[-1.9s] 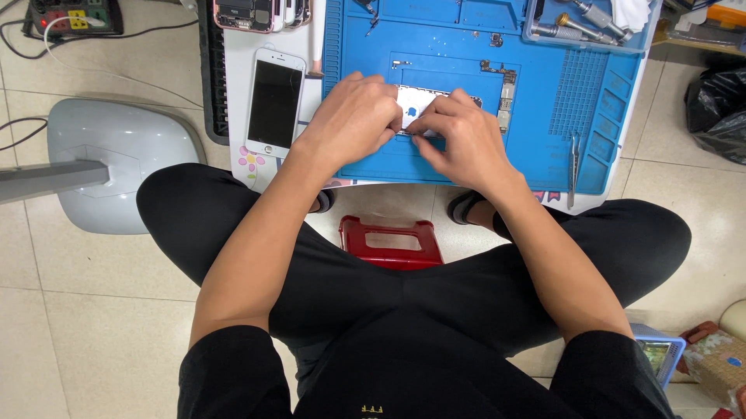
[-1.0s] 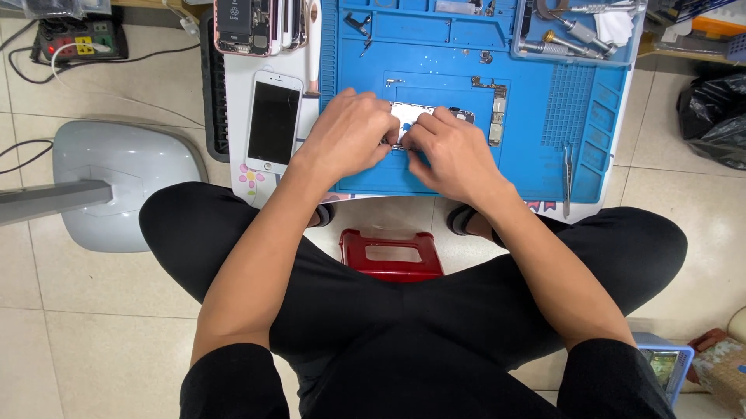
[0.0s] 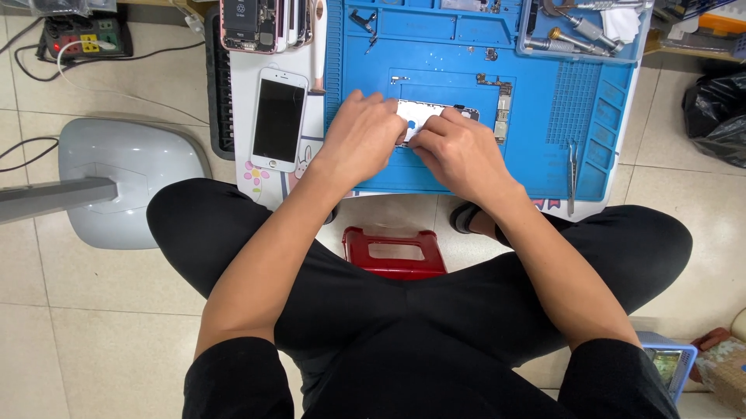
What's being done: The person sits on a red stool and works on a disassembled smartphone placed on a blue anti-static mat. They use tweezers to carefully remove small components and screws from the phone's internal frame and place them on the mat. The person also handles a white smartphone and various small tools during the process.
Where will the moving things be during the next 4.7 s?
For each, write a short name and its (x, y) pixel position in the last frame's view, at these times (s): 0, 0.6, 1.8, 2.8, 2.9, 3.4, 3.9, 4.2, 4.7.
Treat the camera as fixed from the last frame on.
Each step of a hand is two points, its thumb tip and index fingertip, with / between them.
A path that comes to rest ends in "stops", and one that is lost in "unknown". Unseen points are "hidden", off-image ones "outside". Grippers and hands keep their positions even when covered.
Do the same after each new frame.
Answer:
left hand: (389, 141)/(388, 144) (393, 141)/(388, 144) (395, 140)/(393, 145) (404, 143)/(401, 147) (404, 145)/(400, 148) (401, 145)/(398, 145) (396, 151)/(417, 116) (395, 147)/(429, 103) (402, 138)/(430, 110)
right hand: (419, 143)/(420, 146) (420, 142)/(417, 145) (420, 143)/(415, 143) (433, 149)/(431, 149) (432, 153)/(431, 152) (429, 156)/(429, 156) (425, 152)/(424, 152) (434, 144)/(433, 143) (464, 117)/(461, 113)

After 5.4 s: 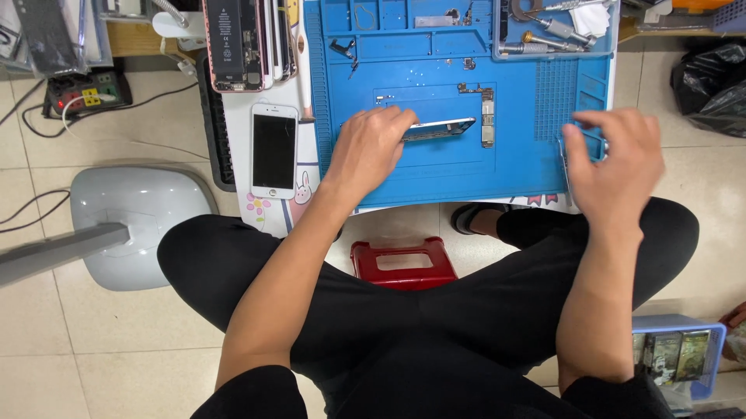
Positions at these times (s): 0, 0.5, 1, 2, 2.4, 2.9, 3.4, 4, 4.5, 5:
curved metal tweezers: (563, 157) (585, 154) (577, 132) (573, 101) (573, 101) (570, 93) (558, 84) (471, 158) (446, 148) (446, 150)
right hand: (562, 130)/(569, 124) (580, 165)/(595, 155) (569, 134)/(567, 123) (554, 106)/(556, 116) (555, 105)/(556, 117) (553, 101)/(554, 111) (548, 92)/(561, 107) (456, 153)/(449, 152) (433, 147)/(429, 141) (431, 147)/(427, 142)

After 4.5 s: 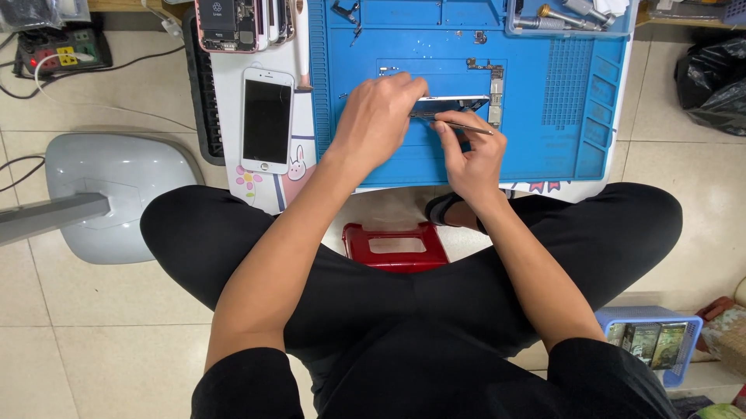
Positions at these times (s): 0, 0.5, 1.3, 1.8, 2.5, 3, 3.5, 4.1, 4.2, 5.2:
curved metal tweezers: (455, 125) (454, 126) (454, 126) (454, 126) (590, 132) (579, 112) (577, 125) stops
thick grey precision screwdriver: (580, 7) (580, 7) (580, 7) (580, 7) (580, 7) (580, 7) (580, 7) outside outside (446, 100)
right hand: (441, 122)/(436, 116) (439, 122)/(435, 117) (441, 122)/(436, 118) (442, 124)/(438, 119) (590, 122)/(592, 110) (581, 104)/(586, 104) (594, 9)/outside outside outside (433, 95)/(439, 99)

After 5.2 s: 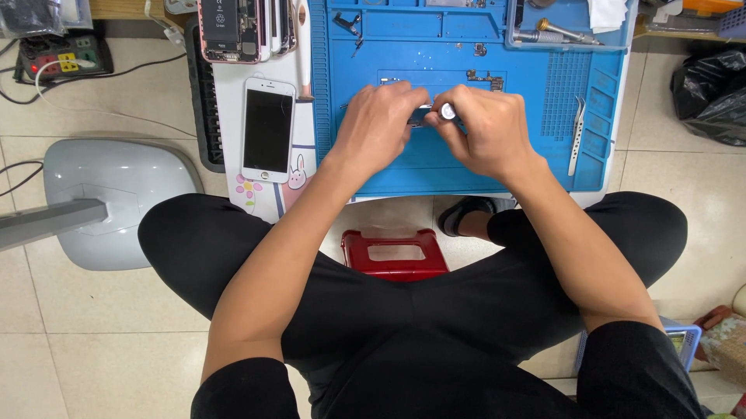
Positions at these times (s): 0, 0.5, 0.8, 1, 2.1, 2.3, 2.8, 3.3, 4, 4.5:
silver phone rear housing: (429, 114) (426, 115) (423, 116) (421, 115) (419, 117) (415, 119) stops
left hand: (399, 123)/(426, 107) (399, 121)/(426, 108) (400, 121)/(425, 108) (400, 121)/(423, 108) (402, 123)/(411, 114) (402, 119)/(412, 113) (394, 117)/(407, 115) (396, 120)/(393, 116) stops
right hand: (435, 107)/(441, 110) (430, 108)/(437, 111) (429, 109)/(436, 111) (427, 111)/(434, 113) (427, 108)/(438, 113) (427, 105)/(439, 111) (418, 92)/(438, 103) (424, 88)/(424, 90) (418, 87)/(425, 88) (417, 87)/(421, 88)

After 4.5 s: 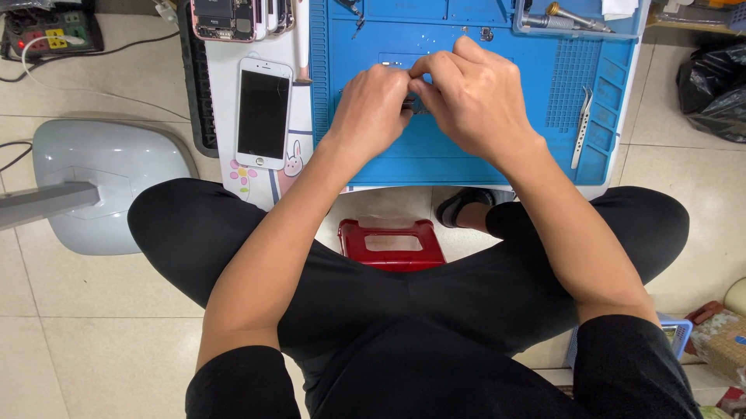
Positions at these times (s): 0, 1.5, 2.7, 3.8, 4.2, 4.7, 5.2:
silver phone rear housing: (415, 105) (414, 105) (435, 98) (454, 88) (452, 92) (445, 93) (450, 108)
thick grey precision screwdriver: hidden hidden outside (595, 7) stops
left hand: (399, 106)/(394, 103) (399, 105)/(393, 104) (391, 105)/(422, 86) (430, 99)/(451, 62) (430, 99)/(448, 64) (426, 98)/(445, 66) (430, 109)/(447, 79)
right hand: (421, 71)/(425, 72) (419, 73)/(418, 73) outside (433, 124)/(438, 128) (432, 124)/(436, 130) (440, 118)/(435, 127) (419, 141)/(425, 143)

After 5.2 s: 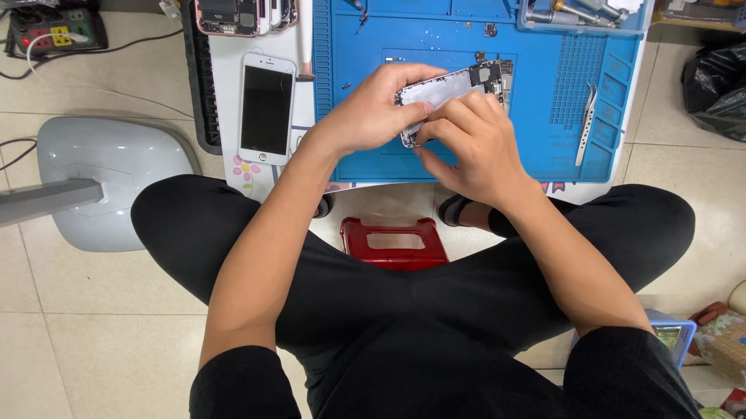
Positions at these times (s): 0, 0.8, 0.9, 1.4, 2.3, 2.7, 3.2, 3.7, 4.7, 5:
silver phone rear housing: (450, 102) (489, 79) (496, 74) (494, 73) (490, 74) (488, 79) (491, 78) (486, 69) (475, 86) (496, 88)
left hand: (430, 103)/(447, 74) (441, 105)/(445, 59) (438, 106)/(448, 80) (442, 108)/(437, 83) (437, 112)/(444, 78) (436, 120)/(449, 80) (432, 111)/(441, 93) (433, 114)/(430, 77) (422, 123)/(425, 87) (430, 117)/(445, 111)
right hand: (419, 136)/(425, 138) (438, 113)/(454, 116) (447, 103)/(460, 112) (445, 104)/(456, 114) (445, 110)/(456, 115) (442, 109)/(455, 116) (465, 90)/(461, 107) (474, 101)/(454, 112) (454, 102)/(449, 120) (469, 101)/(459, 121)

